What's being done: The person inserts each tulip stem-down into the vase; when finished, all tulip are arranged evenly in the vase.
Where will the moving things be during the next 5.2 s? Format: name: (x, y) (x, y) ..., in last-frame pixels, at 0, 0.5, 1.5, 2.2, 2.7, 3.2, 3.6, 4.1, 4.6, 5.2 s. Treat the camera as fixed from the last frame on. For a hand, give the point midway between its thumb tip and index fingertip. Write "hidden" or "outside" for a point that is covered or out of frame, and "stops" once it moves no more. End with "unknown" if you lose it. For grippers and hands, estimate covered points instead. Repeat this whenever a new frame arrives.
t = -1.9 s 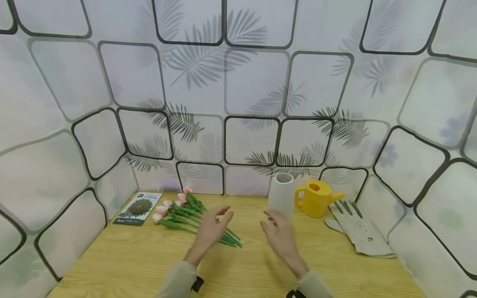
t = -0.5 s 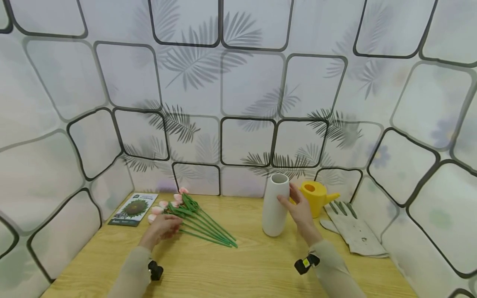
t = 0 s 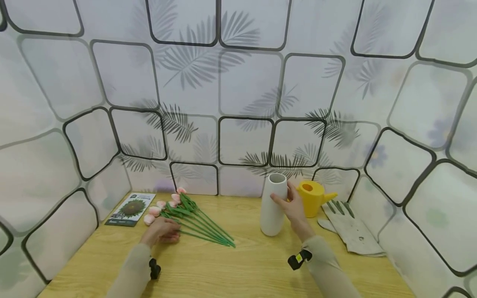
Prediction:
pink tulip with green stem: (180, 231) (179, 226) (187, 195) (194, 186) (208, 180) (211, 164) (213, 156) (227, 148) (247, 146) (266, 155)
left hand: (181, 228) (179, 223) (187, 190) (196, 183) (209, 175) (210, 162) (210, 151) (226, 145) (248, 144) (267, 154)

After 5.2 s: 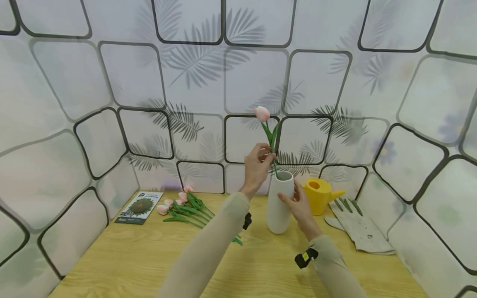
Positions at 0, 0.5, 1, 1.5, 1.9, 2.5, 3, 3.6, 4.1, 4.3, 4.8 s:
pink tulip with green stem: (273, 152) (282, 162) (287, 169) (286, 174) stops
left hand: (273, 152) (284, 163) (286, 171) (283, 173) (279, 173) (262, 181) (238, 190) (220, 195) (202, 205) (197, 209) (189, 216)

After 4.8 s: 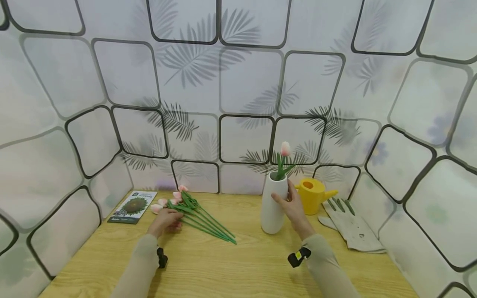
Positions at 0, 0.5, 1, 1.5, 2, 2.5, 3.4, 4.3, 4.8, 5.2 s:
pink tulip with green stem: (186, 223) (185, 222) (185, 216) (187, 208) (192, 190) (205, 177) (222, 155) (234, 140) (257, 145) (271, 154)
left hand: (184, 215) (183, 218) (183, 211) (186, 198) (194, 185) (206, 172) (223, 149) (234, 135) (257, 144) (271, 154)

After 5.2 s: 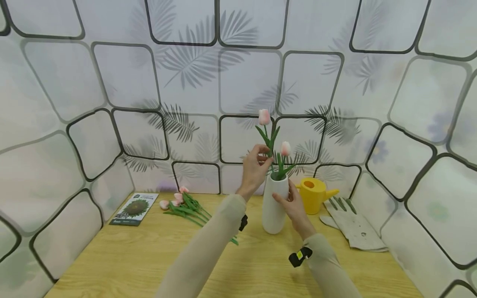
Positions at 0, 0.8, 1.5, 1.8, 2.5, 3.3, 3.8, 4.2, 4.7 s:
pink tulip with green stem: (271, 154) (281, 167) (281, 173) (278, 176) stops
left hand: (271, 154) (281, 168) (280, 171) (274, 169) (264, 176) (228, 195) (206, 200) (196, 204) (186, 211)

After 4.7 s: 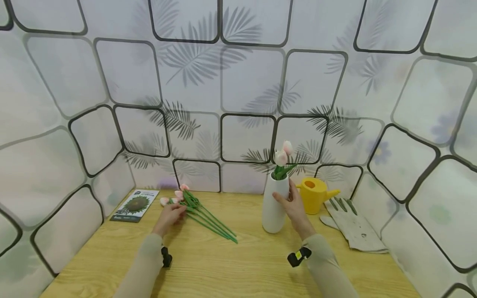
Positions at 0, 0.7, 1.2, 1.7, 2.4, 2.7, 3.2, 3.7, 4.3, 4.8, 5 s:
pale pink tulip with green stem: (191, 216) (189, 217) (189, 218) (190, 209) (194, 194) (197, 185) (203, 171) (210, 154) (216, 146) (231, 143) (238, 142)
left hand: (187, 208) (188, 209) (188, 211) (188, 202) (194, 186) (198, 179) (203, 166) (208, 151) (213, 142) (230, 139) (237, 139)

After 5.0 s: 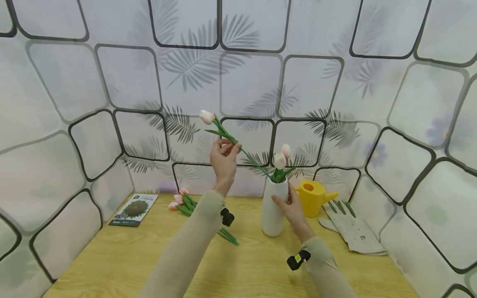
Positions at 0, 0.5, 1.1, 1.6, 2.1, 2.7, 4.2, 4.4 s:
pale pink tulip with green stem: (238, 146) (254, 150) (268, 166) (278, 174) (283, 176) stops
left hand: (237, 142) (253, 147) (270, 164) (278, 172) (283, 177) (284, 178) (245, 195) (236, 199)

